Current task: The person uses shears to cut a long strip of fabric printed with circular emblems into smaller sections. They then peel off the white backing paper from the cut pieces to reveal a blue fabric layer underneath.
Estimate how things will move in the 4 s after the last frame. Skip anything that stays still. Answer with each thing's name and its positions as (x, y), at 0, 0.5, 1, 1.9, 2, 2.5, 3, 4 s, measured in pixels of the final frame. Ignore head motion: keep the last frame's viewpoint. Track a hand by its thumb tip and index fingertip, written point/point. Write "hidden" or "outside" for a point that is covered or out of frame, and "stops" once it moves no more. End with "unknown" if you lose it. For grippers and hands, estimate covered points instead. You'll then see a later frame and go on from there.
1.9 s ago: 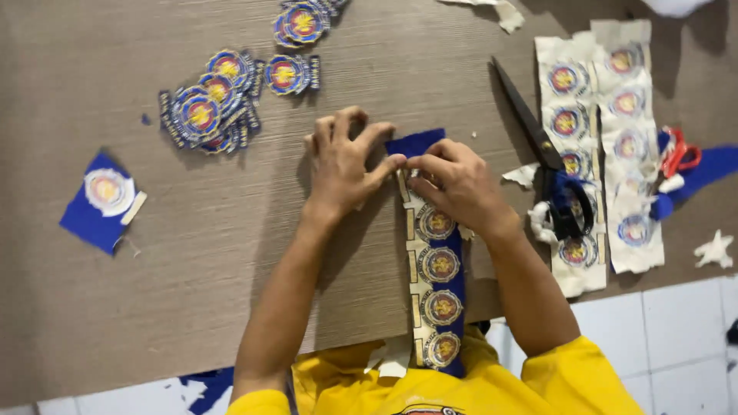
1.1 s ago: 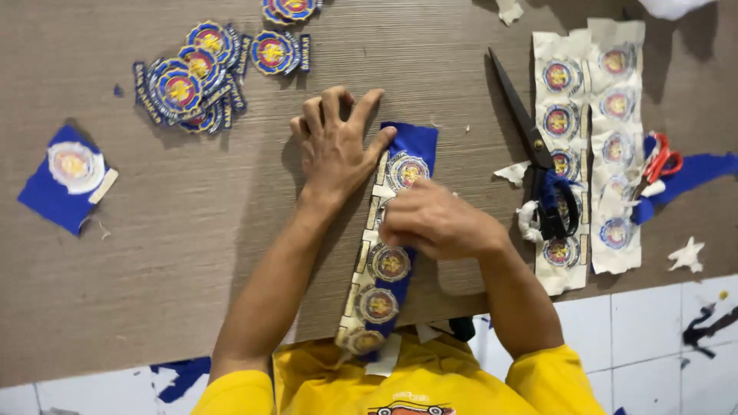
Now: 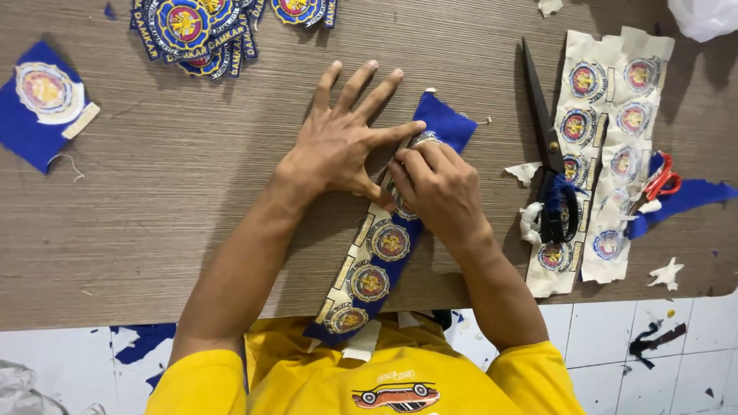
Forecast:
blue fabric strip with five emblems: (391, 240) (394, 239) (381, 187) (361, 133) (362, 133) (380, 114) (386, 113) (373, 118)
small oblong white paper scrap: hidden hidden hidden hidden hidden hidden (482, 128) (466, 125)
left hand: (387, 210)/(425, 122) (391, 212)/(427, 117) (387, 149)/(394, 56) (402, 171)/(410, 135) (399, 173)/(415, 135) (428, 205)/(412, 141) (429, 208)/(415, 141) (429, 203)/(414, 167)
right hand: (388, 162)/(402, 162) (394, 155)/(407, 165) (424, 142)/(424, 121) (420, 178)/(426, 167) (409, 188)/(419, 169) (414, 170)/(426, 166) (490, 129)/(492, 130) (425, 170)/(433, 172)

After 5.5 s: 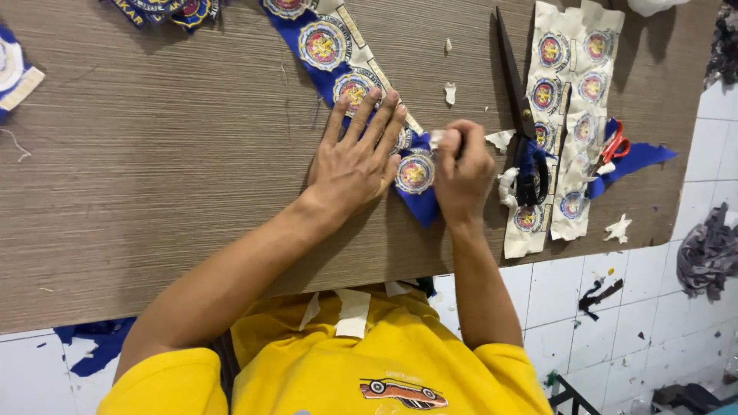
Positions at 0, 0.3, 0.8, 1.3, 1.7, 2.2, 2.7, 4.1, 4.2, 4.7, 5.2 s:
blue fabric strip with five emblems: (355, 92) (356, 91) (362, 93) (390, 118) (387, 118) (389, 120) (387, 122) (394, 123) (394, 125) (394, 163) (388, 164)
jagged white paper scrap: (437, 139) (513, 115) (497, 111) stops
left hand: (395, 159)/(404, 110) (402, 169)/(404, 111) (409, 190)/(409, 113) (401, 155)/(400, 98) (390, 174)/(395, 118) (396, 177)/(397, 119) (396, 183)/(399, 116) (405, 196)/(413, 119) (403, 200)/(411, 108) (404, 189)/(415, 118) (386, 183)/(396, 126)
right hand: (450, 132)/(447, 130) (500, 156)/(503, 124) (419, 147)/(427, 139) (441, 151)/(442, 143) (396, 146)/(404, 139) (428, 133)/(437, 133) (407, 136)/(410, 133) (513, 163)/(517, 150) (495, 165)/(507, 134) (437, 148)/(437, 140) (411, 147)/(407, 142)

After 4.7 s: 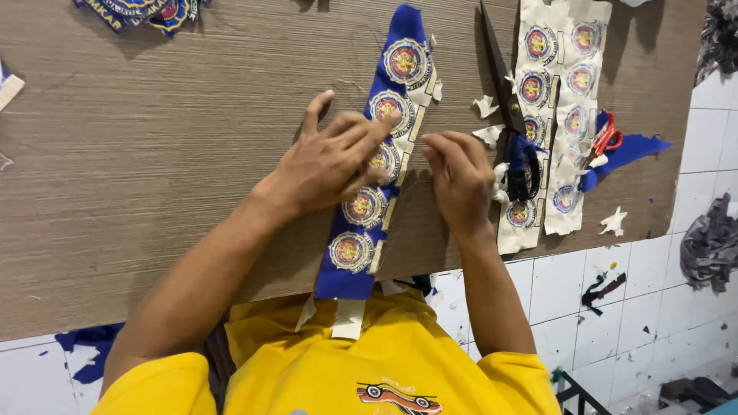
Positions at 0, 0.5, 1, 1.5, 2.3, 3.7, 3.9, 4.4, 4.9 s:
blue fabric strip with five emblems: (381, 161) (376, 163) (377, 162) (376, 178) (383, 179) (339, 173) stops
left hand: (392, 187)/(400, 115) (375, 182)/(383, 124) (374, 182)/(390, 128) (399, 151)/(413, 108) (421, 143)/(427, 94) (411, 175)/(417, 113) (412, 176)/(422, 110) (416, 168)/(426, 110) (420, 162)/(430, 114)
right hand: (425, 146)/(425, 137) (399, 145)/(395, 139) (406, 152)/(403, 144) (405, 173)/(399, 164) (394, 334)/(405, 323) (404, 188)/(417, 190) (414, 194)/(414, 203) (406, 218)/(418, 189) (377, 339)/(367, 332)

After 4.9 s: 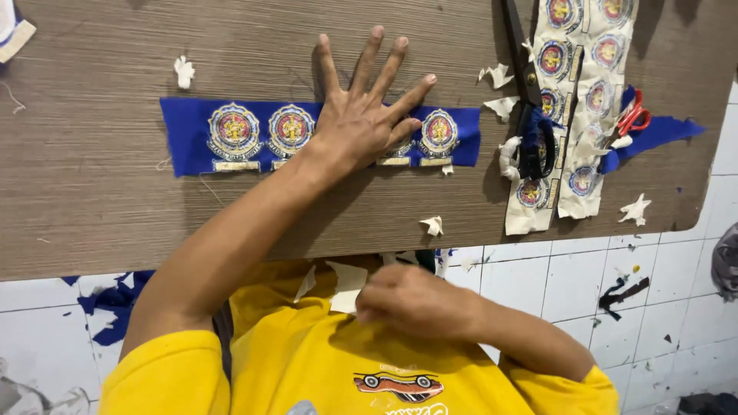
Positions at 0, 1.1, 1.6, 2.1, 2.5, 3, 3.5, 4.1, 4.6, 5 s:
blue fabric strip with five emblems: (344, 133) (338, 124) (341, 126) (347, 126) (349, 124) (357, 129) (357, 129) (336, 121) (344, 166) (337, 170)
large black shears: (529, 85) (529, 85) (529, 85) (529, 85) (529, 85) (529, 85) (529, 85) (540, 93) (530, 161) (570, 183)
left hand: (426, 122)/(439, 70) (327, 133)/(327, 85) (202, 120)/(124, 56) (291, 92)/(289, 26) (284, 147)/(287, 96) (340, 196)/(331, 125) (434, 240)/(447, 202) (432, 131)/(432, 90) (454, 154)/(444, 155) (445, 164)/(436, 159)
right hand: (371, 301)/(362, 294) (391, 193)/(382, 134) (370, 205)/(376, 132) (377, 205)/(387, 128) (425, 142)/(458, 89) (449, 292)/(425, 273) (528, 156)/(549, 127) (533, 158)/(531, 148) (475, 219)/(475, 209) (520, 227)/(500, 223)

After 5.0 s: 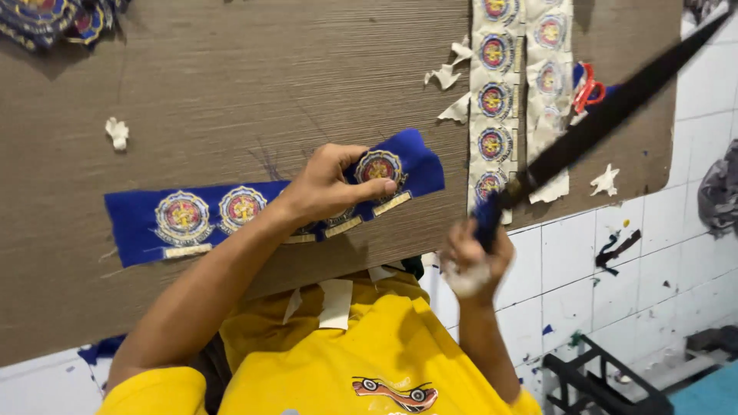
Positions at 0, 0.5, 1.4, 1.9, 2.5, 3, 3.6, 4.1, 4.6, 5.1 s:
blue fabric strip with five emblems: (291, 210) (285, 208) (284, 213) (282, 213) (281, 213) (282, 212) (299, 220) (301, 222) (294, 222) (291, 219)
large black shears: (521, 182) (438, 272) (412, 249) (411, 246) (409, 244) (412, 243) (411, 239) (404, 235) (412, 237) (419, 240)
left hand: (395, 186)/(386, 182) (389, 197)/(382, 173) (377, 200)/(373, 137) (381, 200)/(378, 124) (377, 195)/(373, 116) (376, 198)/(368, 112) (385, 200)/(371, 138) (387, 199)/(368, 146) (383, 202)/(369, 137) (385, 198)/(378, 201)
right hand: (483, 231)/(465, 228) (468, 342)/(440, 341) (437, 321)/(426, 315) (435, 319)/(426, 315) (435, 320)/(429, 313) (430, 319)/(430, 313) (431, 314)/(418, 307) (421, 310)/(409, 303) (428, 307)/(419, 302) (428, 311)/(427, 306)

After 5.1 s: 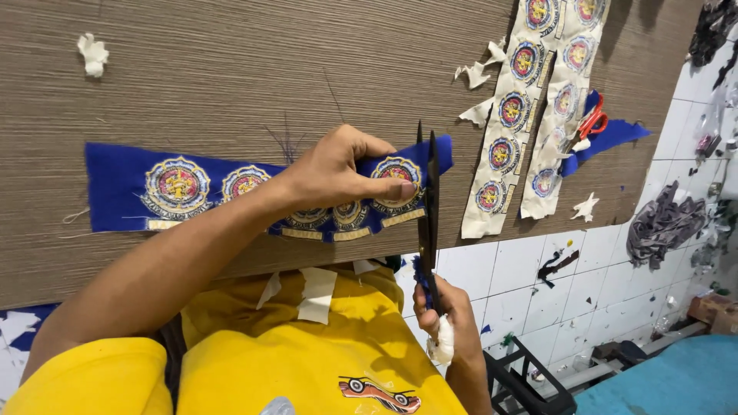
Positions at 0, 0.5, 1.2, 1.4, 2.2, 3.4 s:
blue fabric strip with five emblems: (302, 199) (297, 209) (286, 206) (287, 207) (270, 219) (308, 221)
large black shears: (429, 242) (426, 243) (427, 247) (438, 246) (467, 250) (417, 270)
left hand: (412, 194)/(398, 195) (412, 203)/(408, 199) (405, 207)/(400, 201) (409, 205)/(401, 205) (387, 186)/(387, 164) (371, 216)/(407, 137)
right hand: (427, 315)/(418, 307) (436, 322)/(411, 306) (428, 325)/(422, 316) (429, 314)/(428, 314) (465, 337)/(432, 304) (441, 357)/(427, 343)

